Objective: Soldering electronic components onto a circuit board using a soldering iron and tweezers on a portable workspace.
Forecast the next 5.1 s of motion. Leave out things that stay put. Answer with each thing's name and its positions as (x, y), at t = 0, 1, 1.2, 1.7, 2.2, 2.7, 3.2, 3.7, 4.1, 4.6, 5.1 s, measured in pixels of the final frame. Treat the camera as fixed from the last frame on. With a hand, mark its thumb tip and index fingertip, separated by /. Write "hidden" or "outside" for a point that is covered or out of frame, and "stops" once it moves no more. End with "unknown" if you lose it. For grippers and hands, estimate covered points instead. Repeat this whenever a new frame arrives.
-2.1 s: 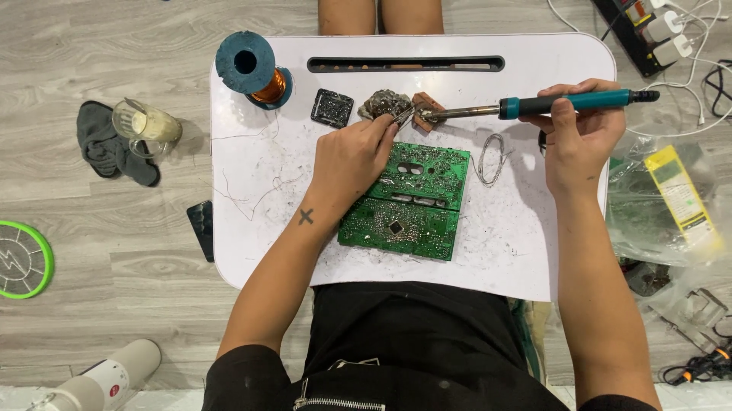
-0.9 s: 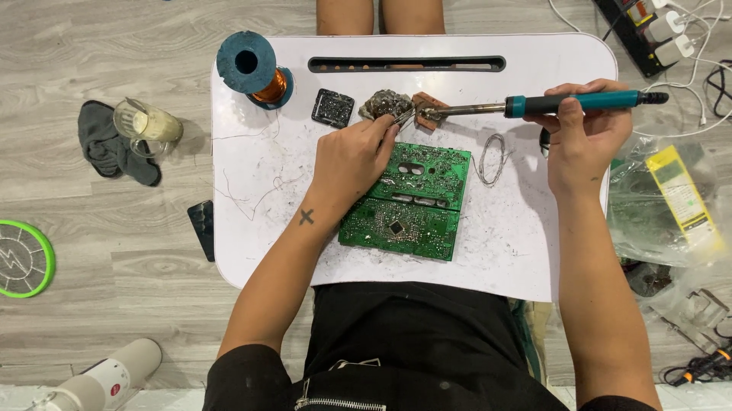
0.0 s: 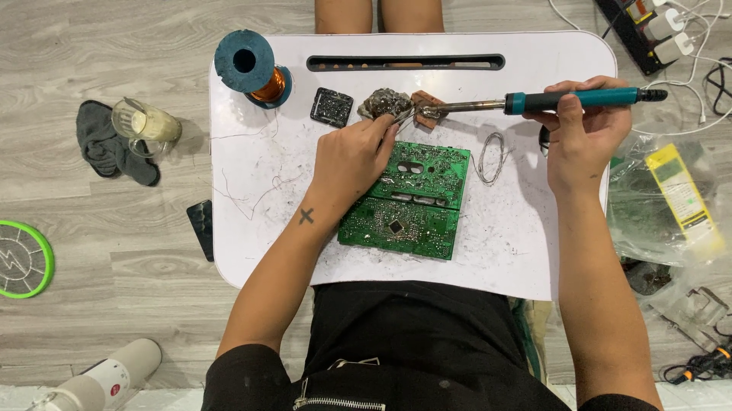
right hand: (565, 97)/(588, 87) (565, 99)/(587, 86) (565, 96)/(587, 87) (565, 97)/(588, 86) (571, 94)/(591, 85) (579, 96)/(596, 86) (569, 98)/(590, 86) (569, 96)/(589, 87) (583, 94)/(601, 86) (575, 95)/(595, 88) (574, 94)/(594, 87)

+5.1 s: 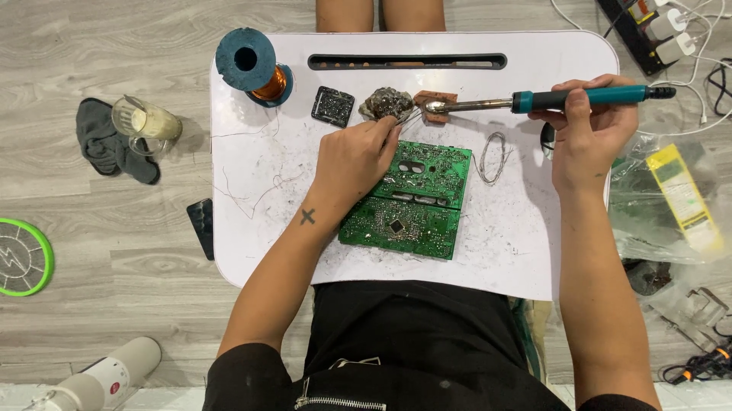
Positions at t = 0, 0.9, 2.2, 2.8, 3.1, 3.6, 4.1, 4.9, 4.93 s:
right hand: (575, 93)/(595, 86) (585, 93)/(607, 84) (590, 90)/(614, 80) (579, 95)/(602, 83) (579, 94)/(604, 84) (584, 92)/(607, 82) stops

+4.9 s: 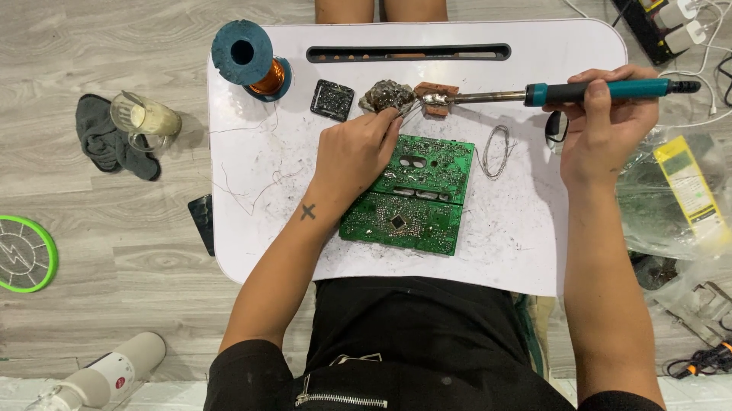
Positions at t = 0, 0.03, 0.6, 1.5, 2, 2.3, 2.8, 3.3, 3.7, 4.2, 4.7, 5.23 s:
right hand: (594, 84)/(617, 75) (592, 84)/(615, 76) (611, 84)/(637, 72) (595, 85)/(614, 78) (601, 85)/(625, 76) (592, 86)/(609, 80) (586, 89)/(607, 79) (589, 86)/(609, 77) (591, 84)/(610, 77) (598, 86)/(618, 75) (584, 92)/(603, 80) (580, 93)/(601, 81)

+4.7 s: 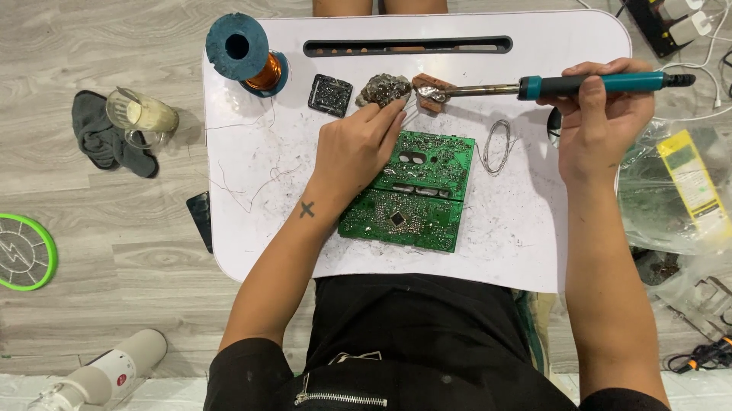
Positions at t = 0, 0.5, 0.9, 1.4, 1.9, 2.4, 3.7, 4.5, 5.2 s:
teal and black soldering iron: (552, 87) (550, 89) (551, 88) (555, 87) (548, 91) (558, 92) (543, 104) (552, 101) (543, 106)
metal tweezers: (404, 107) (404, 111) (404, 113) (397, 106) (402, 85) (399, 103) stops
left hand: (396, 112)/(399, 98) (396, 112)/(399, 98) (397, 114)/(399, 102) (388, 110)/(390, 98) (389, 95)/(389, 82) (387, 106)/(387, 99) stops
right hand: (591, 83)/(611, 69) (587, 83)/(609, 70) (589, 82)/(609, 70) (594, 82)/(615, 70) (582, 86)/(605, 75) (596, 86)/(621, 74) (570, 99)/(600, 88) (584, 94)/(612, 88) (573, 98)/(601, 92)

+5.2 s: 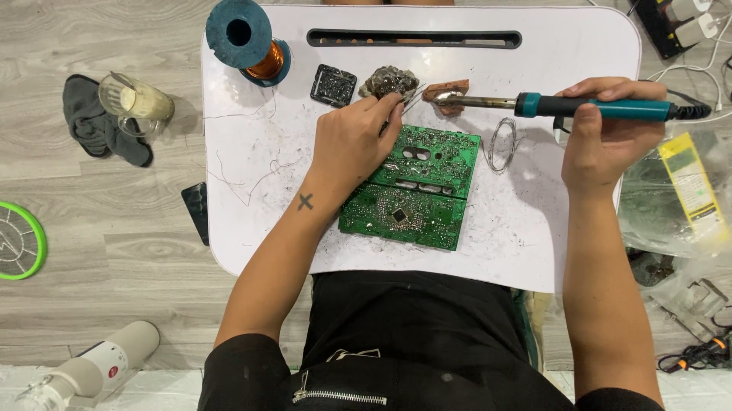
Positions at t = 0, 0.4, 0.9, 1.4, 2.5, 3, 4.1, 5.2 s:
teal and black soldering iron: (554, 106) (559, 105) (569, 100) (588, 94) (569, 99) (591, 86) stops
left hand: (396, 104)/(396, 97) (396, 104)/(396, 97) (396, 104)/(396, 97) (395, 106)/(394, 95) (395, 105)/(394, 95) (394, 110)/(395, 101) (404, 109)/(389, 114) (402, 109)/(400, 108)
right hand: (585, 99)/(613, 93) (592, 99)/(620, 94) (605, 97)/(632, 90) (626, 90)/(657, 84) (602, 92)/(631, 85) (641, 76)/(660, 70) (635, 64)/(663, 52) (640, 68)/(665, 59)

